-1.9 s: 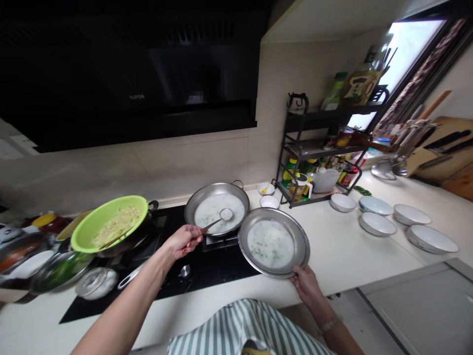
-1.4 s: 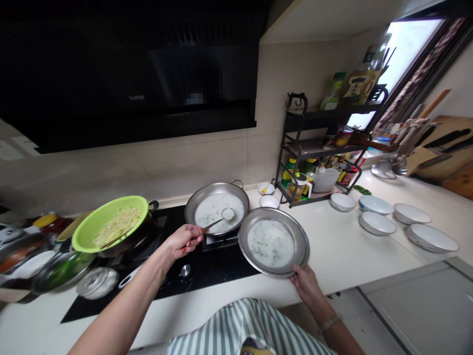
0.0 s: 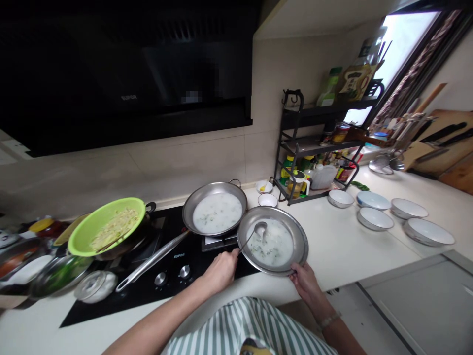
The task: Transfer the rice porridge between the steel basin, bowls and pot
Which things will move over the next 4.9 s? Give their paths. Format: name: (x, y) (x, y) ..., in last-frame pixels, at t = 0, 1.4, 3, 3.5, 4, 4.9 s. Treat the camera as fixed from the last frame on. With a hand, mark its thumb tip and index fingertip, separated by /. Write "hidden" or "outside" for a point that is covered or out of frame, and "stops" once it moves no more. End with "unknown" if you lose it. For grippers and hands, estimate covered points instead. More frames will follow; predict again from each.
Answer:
steel ladle: hidden (204, 219) (243, 237) (244, 233) (197, 219) (200, 224)

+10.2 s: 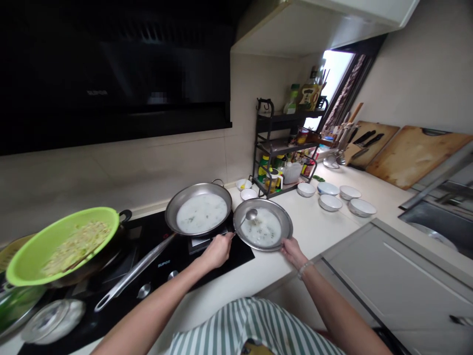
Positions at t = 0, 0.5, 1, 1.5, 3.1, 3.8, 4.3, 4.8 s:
steel ladle: (242, 221) (191, 218) (197, 223) (199, 221) (198, 213) (199, 221) stops
left hand: (229, 243)/(234, 242) (183, 234)/(184, 239) (189, 233)/(187, 232) (188, 233)/(186, 232) (194, 226)/(192, 231) (189, 232)/(187, 230) stops

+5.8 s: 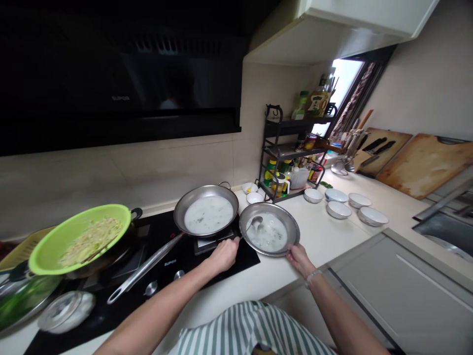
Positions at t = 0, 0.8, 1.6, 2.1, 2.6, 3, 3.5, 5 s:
steel ladle: (248, 228) (192, 217) (200, 221) (206, 223) (232, 220) (248, 228) hidden (201, 221)
left hand: (234, 252)/(239, 247) (186, 232)/(185, 234) (190, 231)/(188, 230) (194, 233)/(193, 231) (221, 231)/(222, 231) (233, 252)/(240, 246) unknown

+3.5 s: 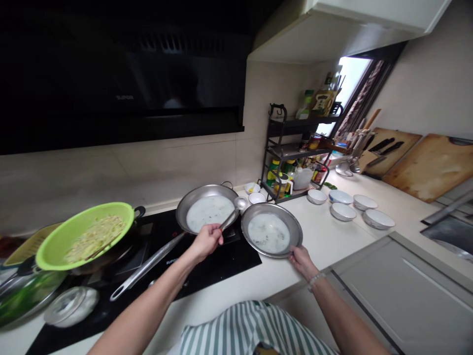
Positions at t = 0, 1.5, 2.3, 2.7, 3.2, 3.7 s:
steel ladle: hidden (203, 220) (217, 216) (244, 228) (247, 225) (201, 218)

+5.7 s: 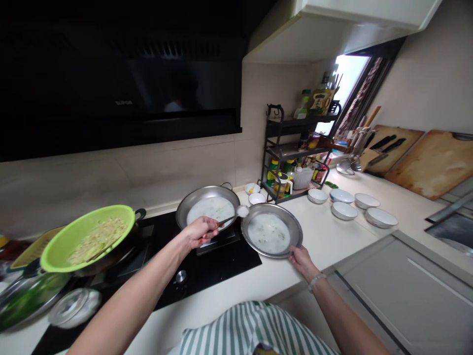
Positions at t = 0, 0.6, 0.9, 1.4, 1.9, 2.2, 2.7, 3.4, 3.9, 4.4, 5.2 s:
steel ladle: (231, 218) (251, 227) (244, 222) (203, 217) (208, 221) (207, 221) (220, 215) (255, 225) (265, 231) (253, 211) hidden
left hand: (218, 229)/(221, 228) (234, 253)/(241, 247) (233, 237)/(234, 238) (198, 228)/(198, 233) (197, 231)/(198, 229) (196, 231)/(196, 228) (209, 226)/(209, 226) (240, 250)/(246, 242) (260, 232)/(262, 247) (228, 230)/(235, 238) (169, 260)/(169, 257)
right hand: (287, 249)/(292, 245) (287, 249)/(293, 245) (287, 248)/(293, 244) (287, 248)/(292, 245) (288, 248)/(292, 245) (287, 248)/(292, 245) (287, 248)/(293, 246) (298, 245)/(305, 245) (267, 241)/(263, 246) (247, 229)/(249, 227) unknown

